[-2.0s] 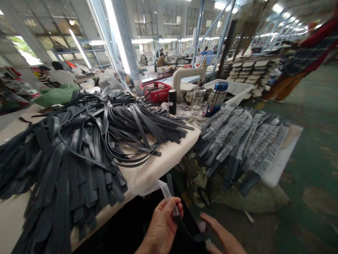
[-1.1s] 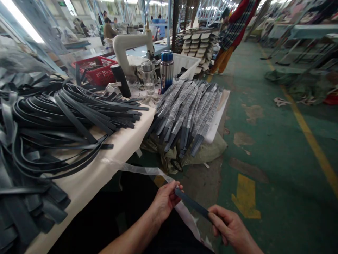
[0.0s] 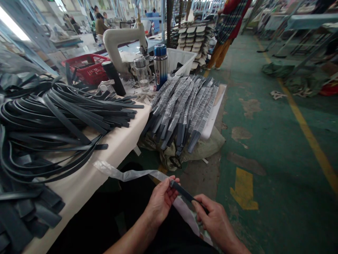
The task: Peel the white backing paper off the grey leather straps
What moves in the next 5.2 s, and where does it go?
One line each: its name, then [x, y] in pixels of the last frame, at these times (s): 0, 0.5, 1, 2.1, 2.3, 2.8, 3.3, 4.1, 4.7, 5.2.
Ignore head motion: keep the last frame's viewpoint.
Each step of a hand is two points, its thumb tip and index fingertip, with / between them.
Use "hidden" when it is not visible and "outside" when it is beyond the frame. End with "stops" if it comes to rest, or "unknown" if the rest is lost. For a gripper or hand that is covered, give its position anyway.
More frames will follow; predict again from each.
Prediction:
grey leather strap: [188, 196] [185, 198] [200, 216] [173, 186] [174, 185] [167, 178] [165, 182] [167, 181] [165, 203] [168, 206]
translucent white plastic sleeve: [143, 173] [143, 172] [160, 168] [162, 172] [162, 172] [160, 171] [156, 171] [161, 175] [165, 203] [168, 206]
left hand: [169, 178]/[173, 177] [171, 179]/[172, 181] [199, 200]/[199, 206] [167, 173]/[169, 175] [169, 175]/[172, 177] [165, 173]/[168, 175] [160, 172]/[162, 172] [165, 175]/[168, 176] [164, 213]/[165, 203] unknown
right hand: [192, 201]/[191, 208] [186, 203]/[187, 212] [195, 216]/[197, 230] [177, 189]/[180, 200] [177, 187]/[180, 198] [170, 183]/[170, 194] stops

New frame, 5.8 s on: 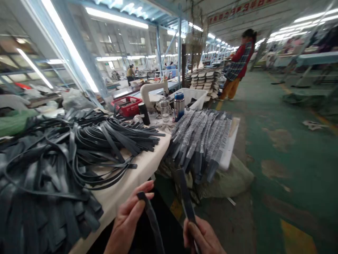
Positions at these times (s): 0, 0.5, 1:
grey leather strap: [186, 205] [165, 214] [172, 203]
translucent white plastic sleeve: [156, 229] [163, 232] [178, 223]
left hand: [143, 199]/[149, 195] [168, 197]/[175, 199] [176, 205]/[178, 214]
right hand: [189, 221]/[185, 236] [175, 196]/[164, 185] [170, 193]/[161, 196]

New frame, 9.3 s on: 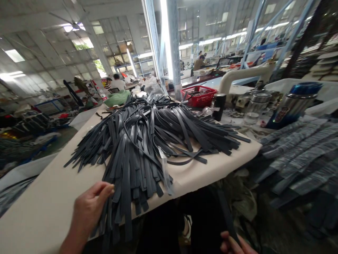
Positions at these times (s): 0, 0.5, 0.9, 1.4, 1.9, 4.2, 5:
grey leather strap: hidden hidden [200, 192] [226, 228] outside outside outside
translucent white plastic sleeve: [166, 173] [170, 173] [174, 188] [179, 194] [184, 198] [252, 233] [247, 227]
left hand: [112, 184]/[112, 188] [179, 180]/[176, 182] [187, 212]/[188, 213] [195, 216]/[194, 228] [194, 205]/[196, 214] [276, 253]/outside [267, 240]/[268, 248]

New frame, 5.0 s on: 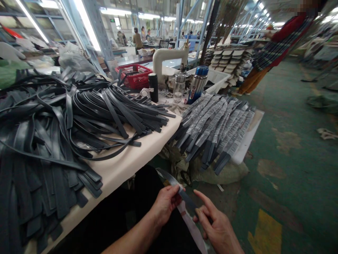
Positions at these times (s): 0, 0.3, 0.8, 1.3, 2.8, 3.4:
grey leather strap: [188, 202] [186, 196] [188, 197] [193, 205] [192, 214] [196, 195]
translucent white plastic sleeve: [173, 182] [177, 186] [181, 190] [185, 195] [187, 205] [197, 202]
left hand: [181, 186]/[183, 189] [178, 182]/[180, 186] [177, 182]/[178, 186] [183, 187]/[186, 192] [183, 183]/[184, 181] [196, 201]/[200, 187]
right hand: [195, 206]/[192, 190] [194, 201]/[192, 186] [198, 205]/[195, 190] [195, 223]/[190, 204] [218, 236]/[216, 248] [193, 164]/[184, 166]

